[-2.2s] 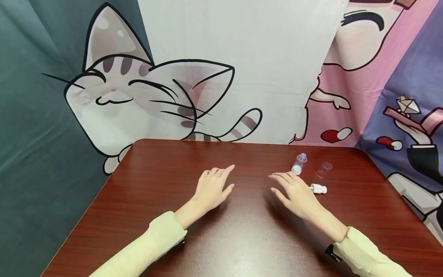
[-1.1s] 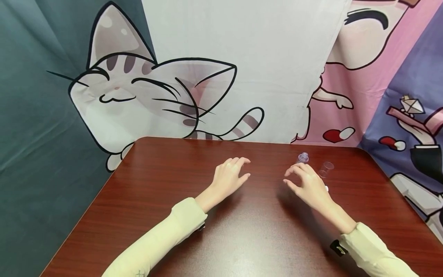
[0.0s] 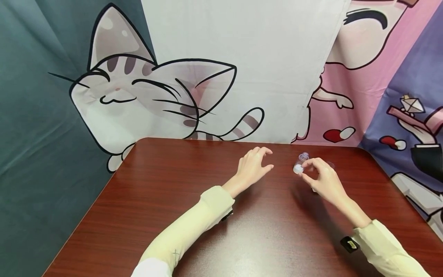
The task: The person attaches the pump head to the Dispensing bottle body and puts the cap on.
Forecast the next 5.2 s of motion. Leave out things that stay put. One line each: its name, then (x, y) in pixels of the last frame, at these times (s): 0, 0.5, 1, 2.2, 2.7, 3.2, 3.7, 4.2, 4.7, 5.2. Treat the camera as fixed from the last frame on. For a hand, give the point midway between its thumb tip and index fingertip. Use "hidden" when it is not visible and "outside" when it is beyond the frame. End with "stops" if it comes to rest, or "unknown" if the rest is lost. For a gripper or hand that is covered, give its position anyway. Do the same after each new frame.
clear dispensing bottle body: (301, 163) (301, 163) (301, 163) (301, 163) (301, 163) (301, 163) (302, 163) (300, 164) (297, 168) (295, 173)
left hand: (273, 160) (276, 156) (282, 153) (298, 154) (302, 156) (306, 159) (305, 160) (303, 162) (300, 167) (298, 172)
right hand: (303, 172) (309, 173) (314, 174) (317, 180) (318, 180) (319, 182) (320, 182) (320, 182) (320, 184) (320, 186)

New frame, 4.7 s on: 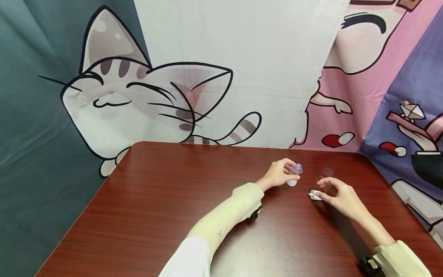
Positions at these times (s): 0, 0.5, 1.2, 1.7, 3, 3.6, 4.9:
clear dispensing bottle body: (294, 175) (292, 180) (289, 190) (289, 192) (288, 192) (289, 192) hidden
white pump head: (317, 195) (317, 195) (318, 193) (318, 194) (317, 191) (316, 189) (311, 186)
left hand: (298, 172) (295, 178) (292, 187) stops

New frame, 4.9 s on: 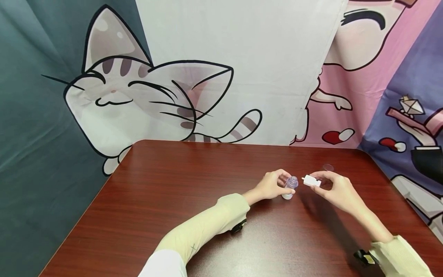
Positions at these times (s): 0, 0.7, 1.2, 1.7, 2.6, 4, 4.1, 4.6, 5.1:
white pump head: (311, 182) (310, 182) (309, 180) (306, 180) (303, 179) (299, 176) (298, 176) (296, 175) (295, 175)
right hand: (312, 183) (310, 183) (308, 181) (306, 182) (305, 180) (302, 175) (302, 175) (298, 174) (296, 174)

